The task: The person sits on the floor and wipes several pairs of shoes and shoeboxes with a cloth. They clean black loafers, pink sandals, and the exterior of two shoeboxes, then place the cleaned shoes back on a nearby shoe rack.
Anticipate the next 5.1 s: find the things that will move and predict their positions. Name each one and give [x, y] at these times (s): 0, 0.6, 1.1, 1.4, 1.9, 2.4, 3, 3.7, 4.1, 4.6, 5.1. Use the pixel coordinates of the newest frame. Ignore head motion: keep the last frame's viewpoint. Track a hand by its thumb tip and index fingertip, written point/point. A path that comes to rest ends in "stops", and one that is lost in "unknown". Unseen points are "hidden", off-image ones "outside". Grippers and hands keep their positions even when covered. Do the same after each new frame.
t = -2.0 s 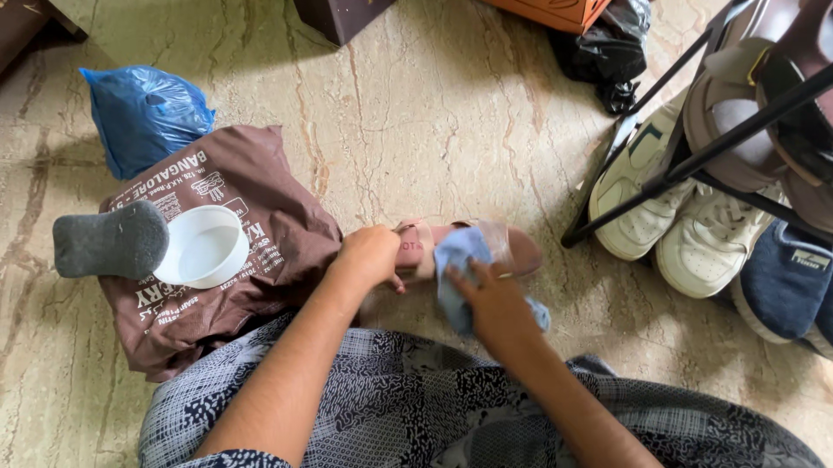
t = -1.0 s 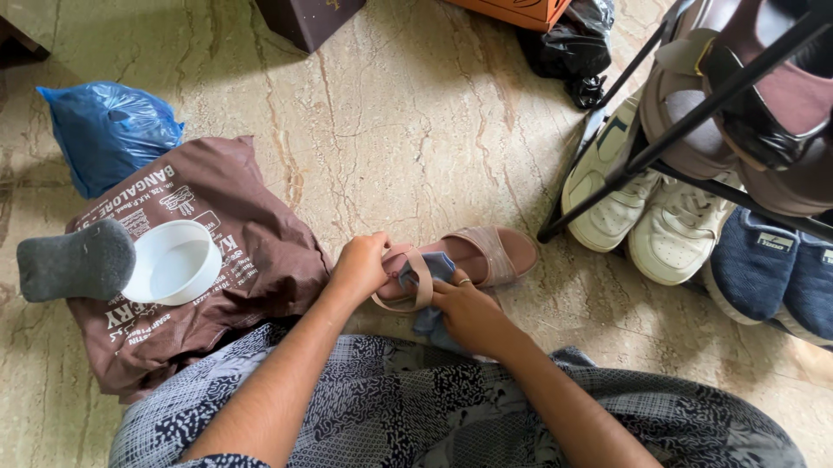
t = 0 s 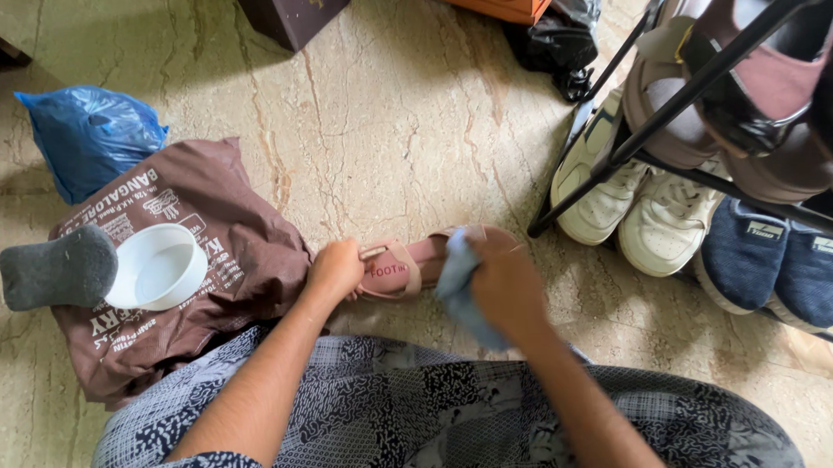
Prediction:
blue cloth: [459, 289] [502, 274] [474, 303] [485, 276] [522, 277] [395, 364] [423, 324] [462, 279] [463, 289] [448, 287] [463, 307]
pink strappy sandal: [427, 261] [423, 260] [408, 265] [408, 255] [417, 250] [460, 258] [446, 236] [407, 220] [406, 225] [407, 220] [408, 227]
left hand: [369, 262]/[359, 270] [366, 258]/[350, 236] [357, 253]/[344, 227] [358, 252]/[341, 227] [367, 253]/[341, 229] [404, 274]/[408, 268] [424, 260]/[412, 258] [419, 251]/[414, 255] [407, 251]/[409, 246] [420, 262]/[405, 264] [420, 266]/[402, 263]
right hand: [482, 261]/[468, 239] [511, 278]/[502, 258] [497, 307]/[456, 292] [504, 297]/[504, 280] [518, 283]/[519, 259] [412, 349]/[409, 339] [434, 340]/[433, 322] [446, 299]/[441, 266] [469, 323]/[469, 319] [454, 314]/[437, 280] [455, 328]/[466, 323]

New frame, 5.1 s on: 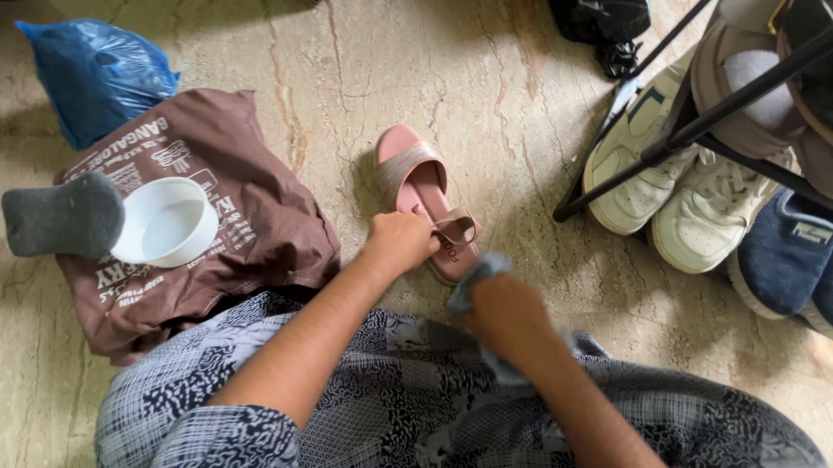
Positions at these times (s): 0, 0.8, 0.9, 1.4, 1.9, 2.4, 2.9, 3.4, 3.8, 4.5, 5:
blue cloth: [479, 289] [474, 256] [474, 258] [467, 261] [475, 294] [492, 285] [547, 88] outside outside [561, 235] [523, 235]
pink strappy sandal: [424, 202] [426, 192] [427, 191] [423, 194] [401, 179] [412, 162] [400, 170] stops
orange shoebox: hidden outside outside outside outside outside outside outside outside [498, 96] [461, 132]
left hand: [435, 243]/[417, 239] [438, 244]/[423, 237] [438, 239]/[421, 235] [434, 230]/[410, 234] [408, 206]/[391, 190] [427, 160]/[414, 143] [417, 143]/[409, 136] [415, 149]/[412, 145] [421, 153]/[416, 150] [403, 136]/[391, 135] [434, 166]/[435, 170]
right hand: [469, 310]/[480, 306] [456, 295]/[456, 252] [458, 293]/[461, 269] [460, 294]/[454, 264] [468, 272]/[473, 267] [483, 242]/[489, 234] [562, 23]/[566, 36] outside outside [540, 182]/[600, 121] [505, 196]/[521, 168]

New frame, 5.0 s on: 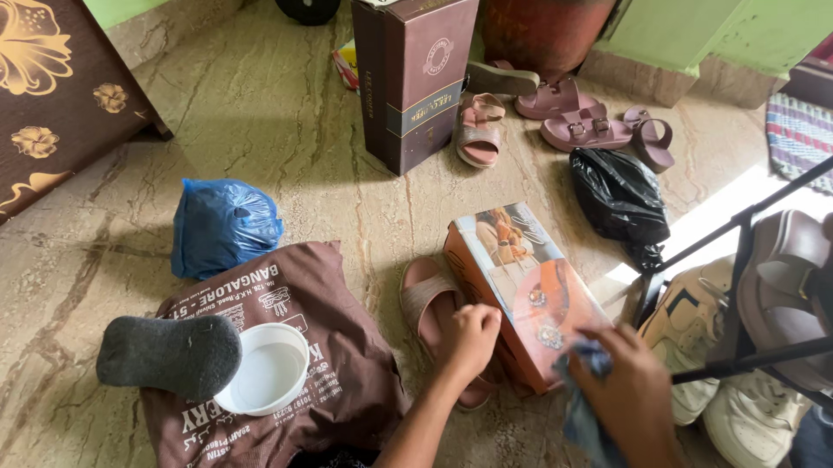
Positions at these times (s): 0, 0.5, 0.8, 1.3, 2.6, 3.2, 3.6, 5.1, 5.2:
blue cloth: [586, 396] [525, 218] [491, 202] [507, 213] [621, 368] [624, 326] [615, 391] [613, 292] [572, 294]
pink strappy sandal: [480, 130] [480, 130] [486, 130] [497, 142] [552, 282] [554, 282] [560, 287] [562, 305] [566, 307]
orange shoebox: [523, 292] [525, 275] stops
left hand: [495, 317]/[492, 318] [492, 304]/[488, 307] [519, 327]/[518, 329] [521, 343]/[524, 349] [539, 327]/[534, 288] [538, 348]/[534, 309] [531, 340]/[523, 307] [506, 373]/[503, 309] [495, 363]/[504, 307]
right hand: [567, 356]/[580, 332] [509, 185]/[522, 149] [494, 179]/[492, 142] [495, 195]/[490, 191] [585, 343]/[582, 302] [572, 368]/[590, 329] [625, 430]/[588, 409] [605, 325]/[595, 304] [570, 339]/[550, 312]

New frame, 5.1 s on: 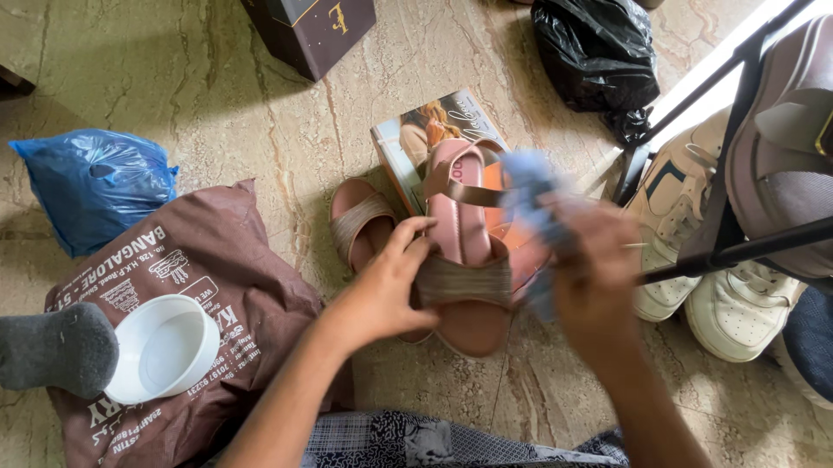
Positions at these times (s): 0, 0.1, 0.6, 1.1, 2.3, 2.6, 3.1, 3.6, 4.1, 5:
blue cloth: [534, 214] [469, 228] [475, 245] [572, 307] [529, 385] [525, 380] stops
pink strappy sandal: [368, 241] [368, 241] [368, 241] [368, 241] [384, 260] [379, 262] [224, 176] [592, 161] [530, 232] [528, 235]
pink strappy sandal: [465, 244] [465, 247] [470, 273] [479, 268] [433, 213] stops
left hand: [442, 318]/[433, 241] [428, 309]/[432, 239] [404, 293]/[445, 259] [412, 297]/[440, 258] [352, 263]/[324, 205] [356, 259]/[325, 203] [242, 191]/[188, 197] [468, 259]/[480, 263] [480, 300]/[473, 294] [395, 241]/[392, 242]
right hand: [551, 247]/[534, 223] [507, 272]/[477, 242] [497, 279]/[478, 246] [562, 300]/[558, 274] [508, 396]/[507, 348] [508, 345]/[514, 308] [490, 323]/[491, 290] [583, 228]/[604, 171] [525, 247]/[542, 212] [528, 244]/[536, 222]

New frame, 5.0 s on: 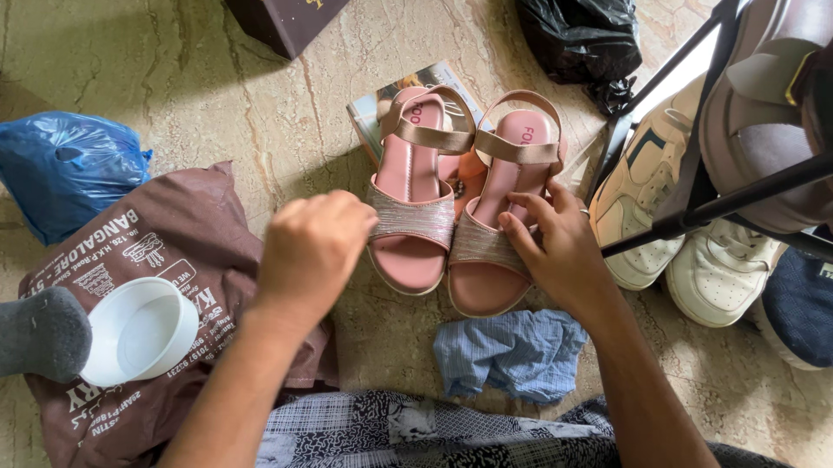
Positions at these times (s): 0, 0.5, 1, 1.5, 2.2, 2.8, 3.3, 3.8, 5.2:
left hand: [374, 219]/[371, 220] [409, 231]/[400, 238] [398, 233]/[395, 242] [370, 203]/[361, 210] [431, 310]/[430, 320] [357, 297]/[360, 298] [363, 247]/[340, 234] [336, 241]/[338, 244] [358, 217]/[351, 158]
right hand: [507, 219]/[516, 197] [505, 218]/[513, 195] [498, 215]/[506, 197] [484, 266]/[499, 218] [485, 265]/[491, 220] [483, 268]/[492, 221] [484, 269]/[492, 223] [483, 273]/[494, 227] [492, 271]/[490, 219]

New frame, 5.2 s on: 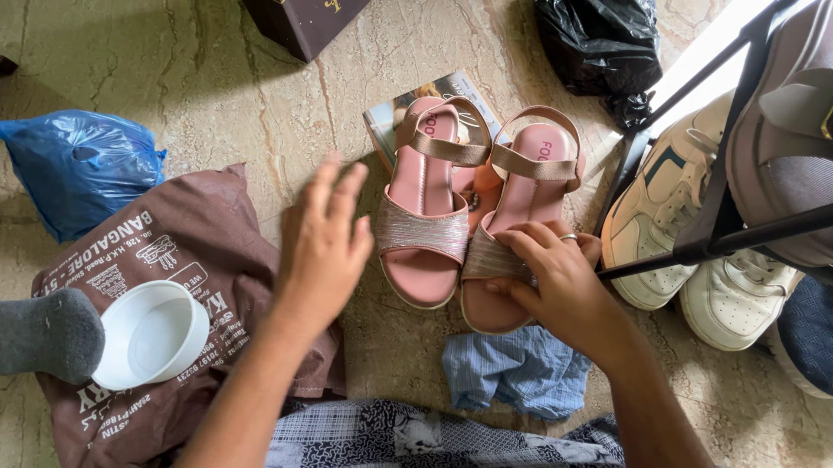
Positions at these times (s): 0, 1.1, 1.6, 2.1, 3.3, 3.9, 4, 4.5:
blue cloth: [515, 372] [515, 372] [515, 372] [515, 372] [515, 372] [515, 372] [515, 372] [502, 350]
pink strappy sandal: [521, 218] [537, 230] outside outside outside outside stops
pink strappy sandal: [427, 202] [435, 229] outside outside outside [827, 306] stops
left hand: [367, 227]/[362, 168] [383, 294]/[386, 269] [363, 306]/[347, 277] [377, 322]/[372, 294] [384, 341]/[384, 307] [405, 347]/[407, 313] [411, 347]/[413, 314] [431, 326]/[415, 289]
right hand: [501, 288]/[501, 235] [429, 289]/[461, 237] outside outside outside [791, 359]/outside [705, 382]/[721, 346] [482, 404]/[450, 344]

